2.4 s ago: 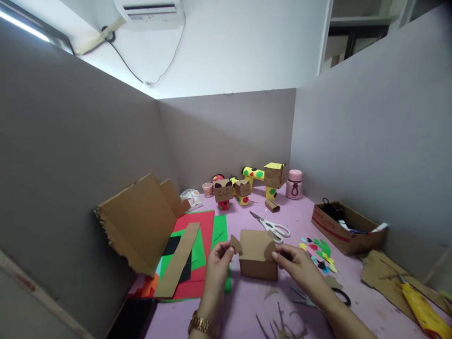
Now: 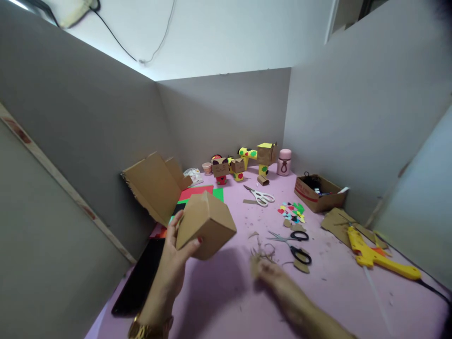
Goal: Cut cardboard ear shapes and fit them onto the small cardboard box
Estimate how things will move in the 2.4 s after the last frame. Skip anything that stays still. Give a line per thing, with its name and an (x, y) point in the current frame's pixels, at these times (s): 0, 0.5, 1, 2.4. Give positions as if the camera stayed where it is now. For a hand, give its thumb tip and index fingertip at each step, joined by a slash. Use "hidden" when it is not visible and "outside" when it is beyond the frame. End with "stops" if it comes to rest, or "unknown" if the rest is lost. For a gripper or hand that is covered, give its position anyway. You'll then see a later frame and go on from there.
small cardboard box: (206, 225) (234, 253) (259, 278) (259, 278)
cardboard ear piece: hidden (218, 224) (218, 224) (215, 239)
cardboard ear piece: (255, 268) (276, 236) (257, 230) (241, 241)
right hand: (265, 258)/(256, 258) (275, 236)/(278, 247) (258, 234)/(260, 238) unknown

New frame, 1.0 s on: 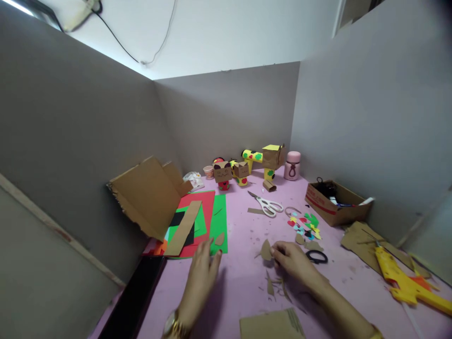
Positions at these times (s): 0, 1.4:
cardboard ear piece: (220, 239) (216, 262)
cardboard ear piece: (266, 250) (247, 265)
left hand: (218, 254)/(216, 242) (223, 284)/(221, 267)

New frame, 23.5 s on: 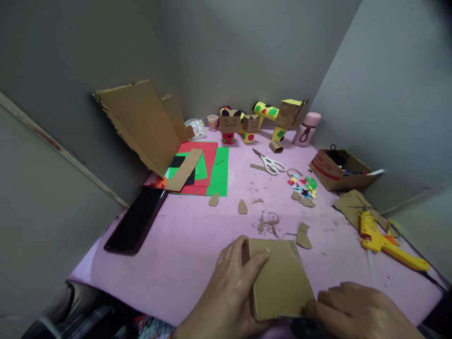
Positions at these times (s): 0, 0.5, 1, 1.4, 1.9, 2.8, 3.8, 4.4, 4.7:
small cardboard box: (279, 279) (279, 279) (271, 275) (264, 266) (266, 266) (265, 262) stops
cardboard ear piece: (242, 207) (242, 207) (242, 207) (242, 207) (241, 206) (292, 289) (284, 290) stops
black-handled scissors: hidden hidden (332, 283) (293, 198) (294, 207) stops
left hand: (274, 324)/(270, 255) (271, 323)/(268, 255) (259, 315)/(256, 250) (247, 298)/(249, 243) (248, 303)/(249, 242) (273, 294)/(275, 281) (273, 297)/(276, 282) stops

